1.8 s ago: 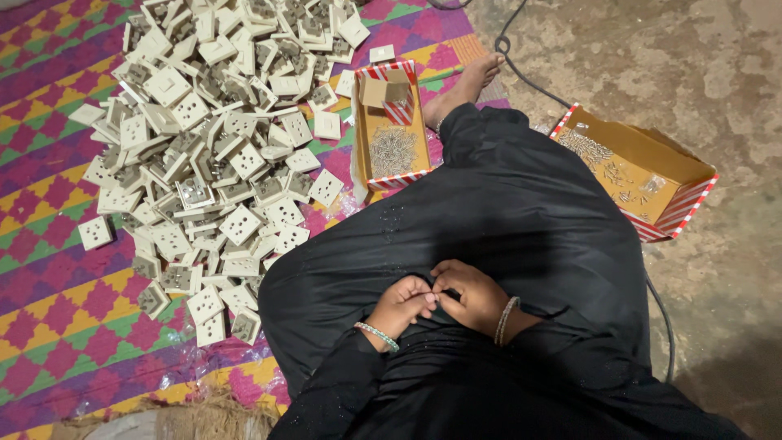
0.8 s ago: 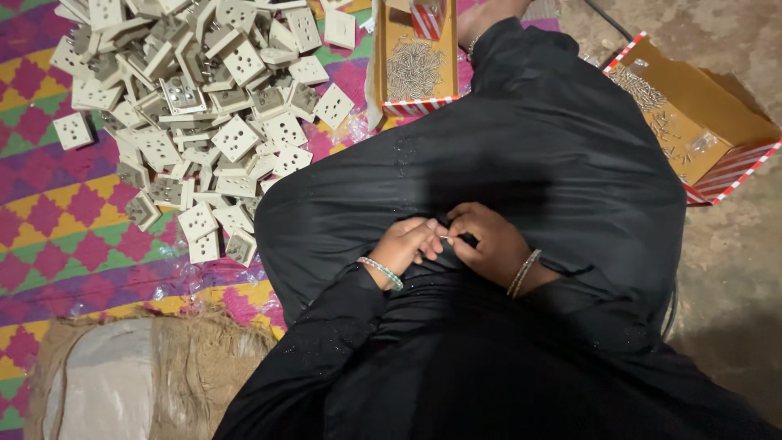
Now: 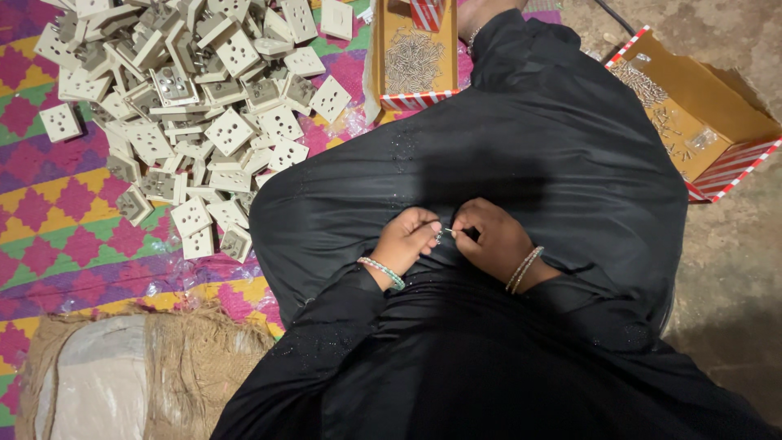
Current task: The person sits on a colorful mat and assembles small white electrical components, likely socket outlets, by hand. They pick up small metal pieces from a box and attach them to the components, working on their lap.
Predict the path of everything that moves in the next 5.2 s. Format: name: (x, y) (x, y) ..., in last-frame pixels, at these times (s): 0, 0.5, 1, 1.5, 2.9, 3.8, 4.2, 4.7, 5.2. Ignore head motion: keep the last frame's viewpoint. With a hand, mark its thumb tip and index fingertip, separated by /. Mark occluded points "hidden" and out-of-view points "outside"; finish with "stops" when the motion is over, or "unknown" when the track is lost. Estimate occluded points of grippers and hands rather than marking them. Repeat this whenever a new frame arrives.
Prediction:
small silver screw: (447, 230) (459, 210) hidden hidden hidden hidden hidden hidden hidden
handful of small metal pieces: hidden hidden hidden (430, 234) (430, 234) (441, 241) (445, 244) (456, 227) (459, 231)
left hand: (435, 225)/(437, 225) (441, 239)/(434, 234) (442, 238)/(435, 235) (423, 216)/(420, 216) (393, 262)/(387, 246) (450, 233)/(449, 228) (431, 249)/(427, 249) (411, 269)/(407, 266) (457, 259)/(454, 200)
right hand: (458, 234)/(458, 227) (465, 217)/(468, 211) (449, 75)/(451, 56) (478, 234)/(474, 220) (434, 227)/(429, 219) (431, 230)/(419, 232) (435, 223)/(426, 234) (451, 209)/(443, 221) (452, 211)/(432, 217)

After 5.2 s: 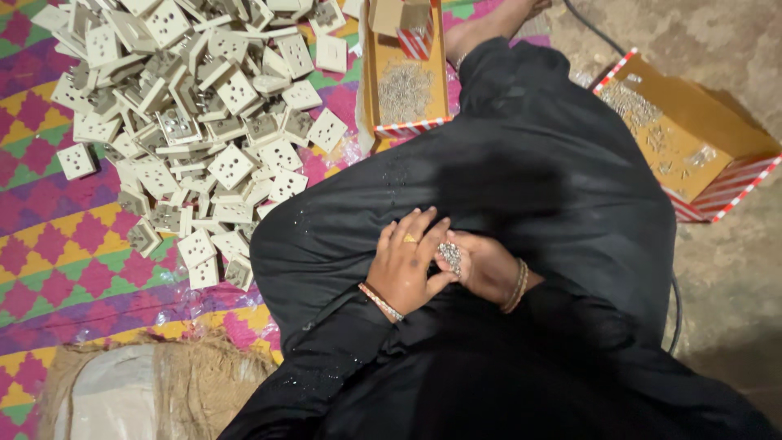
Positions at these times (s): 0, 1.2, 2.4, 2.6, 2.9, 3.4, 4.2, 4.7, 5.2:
handful of small metal pieces: (450, 257) (456, 94) (414, 5) (408, 6) hidden hidden hidden hidden hidden
left hand: (453, 279)/(447, 221) (445, 223)/(439, 218) (452, 215)/(446, 212) (451, 216)/(446, 213) (452, 214)/(444, 213) (452, 216)/(445, 215) (448, 218)/(436, 203) (426, 253)/(417, 242) (404, 243)/(401, 240)
right hand: (448, 230)/(429, 236) (505, 78)/(476, 90) outside outside outside outside (495, 219)/(486, 206) (470, 303)/(457, 285) (463, 307)/(450, 293)

